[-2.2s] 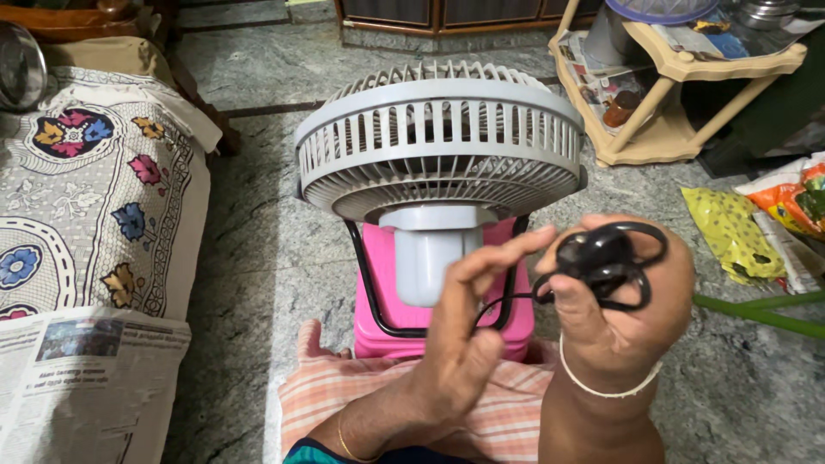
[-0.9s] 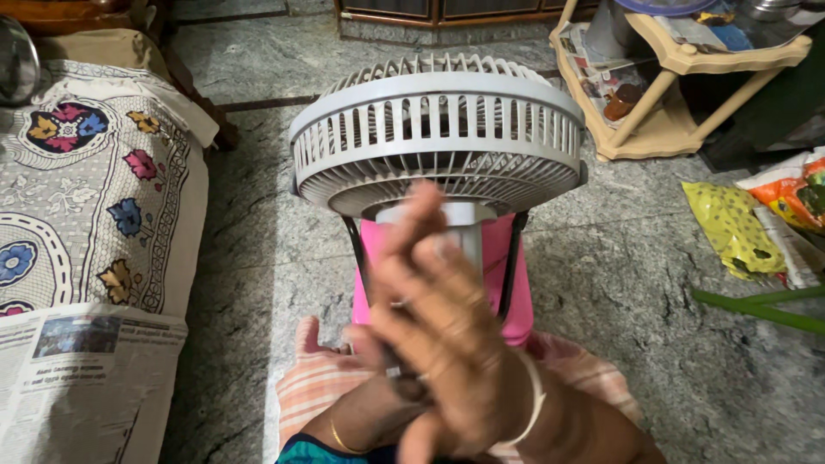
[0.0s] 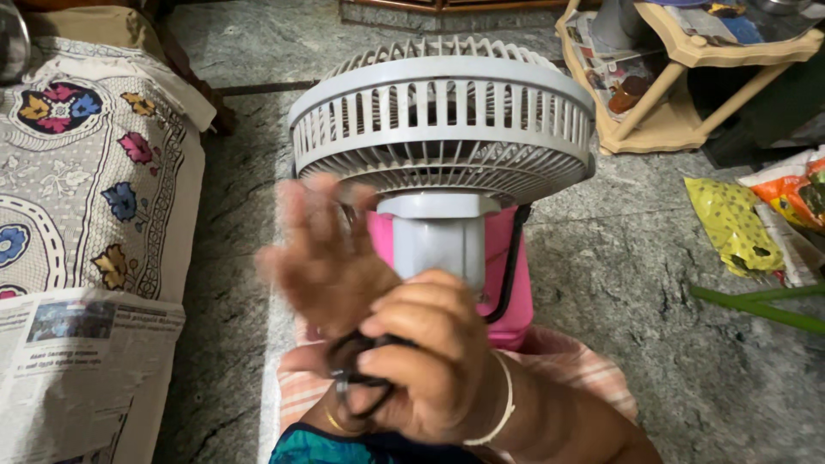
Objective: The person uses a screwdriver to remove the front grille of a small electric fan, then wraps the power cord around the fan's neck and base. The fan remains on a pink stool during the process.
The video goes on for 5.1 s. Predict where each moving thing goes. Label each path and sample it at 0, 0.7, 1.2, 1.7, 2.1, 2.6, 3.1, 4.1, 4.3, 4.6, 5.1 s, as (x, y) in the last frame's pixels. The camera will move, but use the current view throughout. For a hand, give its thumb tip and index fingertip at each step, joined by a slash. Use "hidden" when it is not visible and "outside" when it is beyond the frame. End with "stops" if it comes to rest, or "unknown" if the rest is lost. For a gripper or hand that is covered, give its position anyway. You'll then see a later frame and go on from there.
black power cord with plug: (361, 370) (432, 266) (432, 329) (634, 222) (524, 220) (476, 262) (531, 257) (469, 285) (430, 313) (318, 246) (350, 230)
left hand: (290, 355)/(298, 232) (422, 307)/(429, 187) (340, 310)/(430, 199) (552, 306)/(522, 194) (441, 207)/(447, 189) (459, 272)/(453, 221) (488, 289)/(499, 180) (464, 376)/(467, 237) (430, 421)/(411, 243) (292, 265)/(330, 218) (302, 192)/(334, 153)
right hand: (343, 414)/(381, 343) (457, 283)/(446, 221) (400, 421)/(453, 282) (610, 196)/(650, 176) (491, 222)/(511, 178) (452, 286)/(472, 248) (493, 248)/(500, 246) (500, 340)/(468, 180) (482, 425)/(433, 226) (385, 440)/(361, 303) (391, 259)/(392, 222)

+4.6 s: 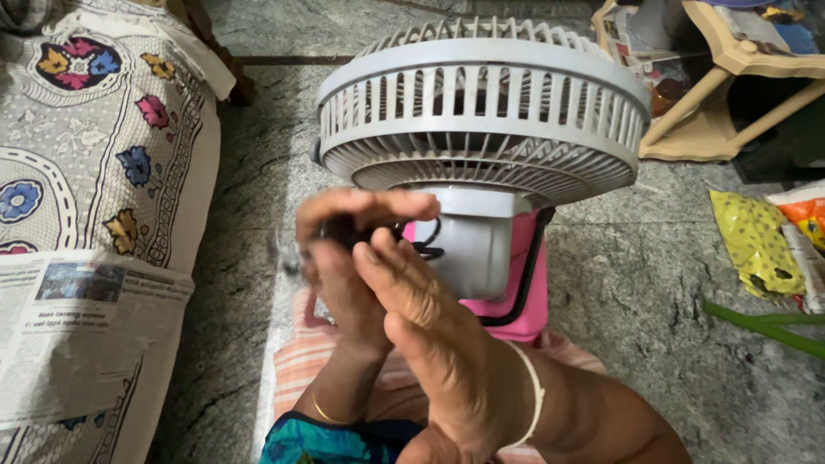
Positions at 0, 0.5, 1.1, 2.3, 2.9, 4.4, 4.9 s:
black power cord with plug: (355, 237) (382, 221) (411, 225) (500, 297) (525, 235) (425, 282) (538, 302)
left hand: (323, 254)/(364, 207) (334, 176)/(369, 136) (355, 192)/(393, 140) (527, 323)/(515, 237) (429, 216)/(433, 183) (433, 261)/(460, 219) (535, 354)/(550, 227)
right hand: (415, 454)/(406, 308) (424, 257)/(432, 217) (456, 276)/(481, 237) (532, 268)/(566, 233) (657, 248)/(661, 231) (447, 296)/(451, 236) (650, 257)/(682, 215)

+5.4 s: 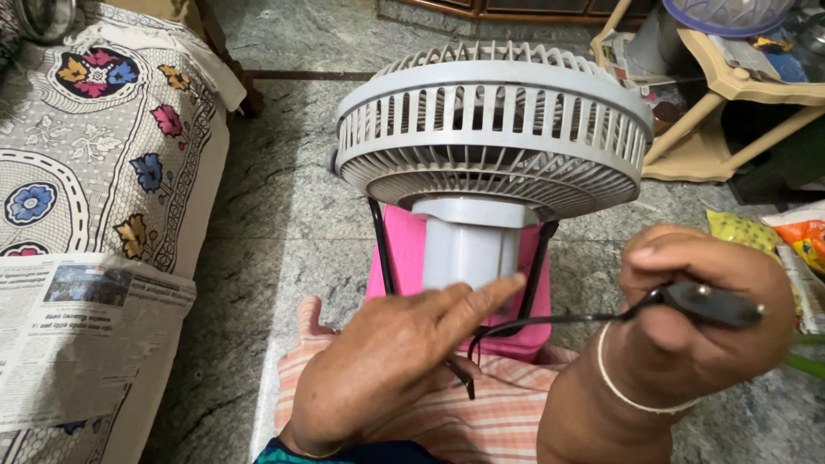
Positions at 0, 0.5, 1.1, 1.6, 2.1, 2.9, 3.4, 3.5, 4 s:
black power cord with plug: (554, 320) (554, 309) (551, 268) (528, 298) (538, 281) (554, 314) (567, 282) (574, 273) (606, 306)
left hand: (458, 375)/(528, 282) (551, 348)/(551, 285) (517, 296)/(517, 270) (523, 306)/(512, 275) (509, 276)/(506, 260) (535, 339)/(516, 302) (543, 315)/(529, 284) (527, 314)/(521, 282) (524, 307)/(524, 270)
right hand: (667, 329)/(665, 253) (587, 378)/(539, 310) (735, 309)/(687, 269) (552, 313)/(564, 282) (765, 341)/(741, 318) (601, 345)/(590, 310) (655, 375)/(674, 299) (561, 353)/(598, 278) (690, 342)/(663, 314)

